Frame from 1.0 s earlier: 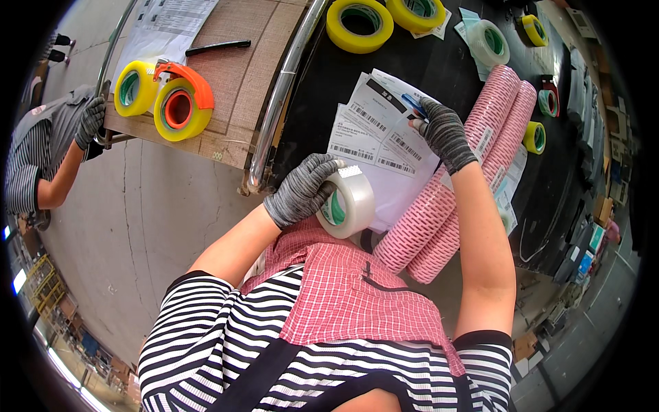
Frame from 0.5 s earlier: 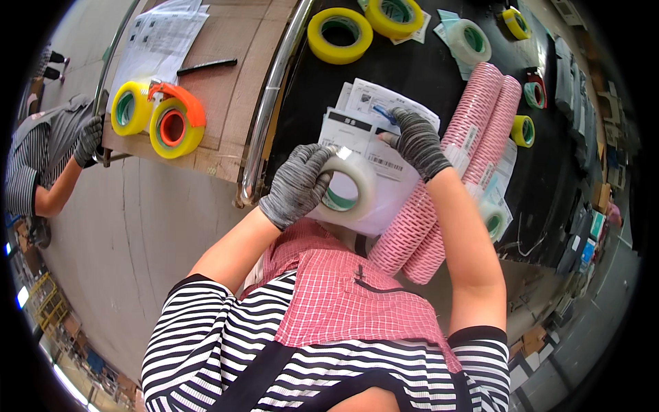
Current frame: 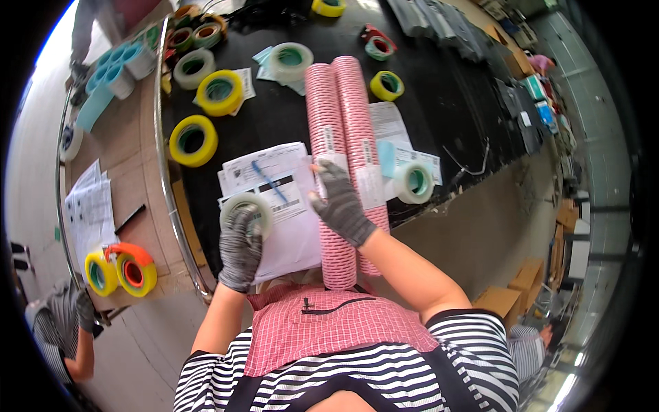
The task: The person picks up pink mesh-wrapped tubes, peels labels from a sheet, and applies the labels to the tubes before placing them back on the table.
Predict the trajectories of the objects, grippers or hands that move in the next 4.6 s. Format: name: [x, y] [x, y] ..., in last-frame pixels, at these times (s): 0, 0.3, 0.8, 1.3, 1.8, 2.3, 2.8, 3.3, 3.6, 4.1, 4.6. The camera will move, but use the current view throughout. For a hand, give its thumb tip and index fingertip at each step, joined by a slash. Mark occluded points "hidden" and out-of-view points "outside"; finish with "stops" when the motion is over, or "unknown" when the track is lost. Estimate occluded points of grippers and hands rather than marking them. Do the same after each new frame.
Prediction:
clear tape roll: [414, 182] [414, 182] [414, 182] [414, 182] [414, 182] [414, 182] [415, 158] [415, 154] [418, 155] [457, 149] [466, 145]
pink mesh-wrapped tube: [329, 170] [329, 171] [307, 168] [309, 174] [313, 175] [356, 163] stops
printed white paper sheet: [389, 129] [389, 129] [389, 129] [375, 133] [377, 132] [408, 121] [407, 118] [412, 114] stops
light blue backing sheet: [386, 159] [386, 159] [386, 159] [386, 159] [389, 156] [419, 143] [433, 146] [426, 146] [430, 147] [459, 139] [462, 130]
white shipping label: [422, 167] [422, 167] [422, 167] [416, 168] [410, 170] [428, 160] [429, 167] [443, 165] [446, 165] [453, 163] [453, 163]
barcode label strip: hidden hidden hidden hidden hidden [442, 191] [442, 191] [435, 189] [428, 184] [439, 181] [439, 181]
left hand: [261, 228]/[255, 209] [340, 247]/[315, 212] [325, 236]/[291, 211] [325, 244]/[295, 220] [337, 241]/[303, 221] [405, 195]/[389, 176] [403, 164]/[393, 156] [405, 162]/[388, 149] [405, 159]/[395, 147] [448, 139]/[450, 128] [463, 146]/[461, 130]
right hand: [315, 195]/[321, 167] [369, 230]/[385, 206] [402, 143]/[406, 134] [382, 136]/[387, 133] [390, 150]/[392, 145] [419, 141]/[419, 138] [418, 141]/[419, 138] [436, 205]/[429, 192] [426, 198]/[421, 183] [491, 167]/[491, 161] [506, 118]/[509, 116]

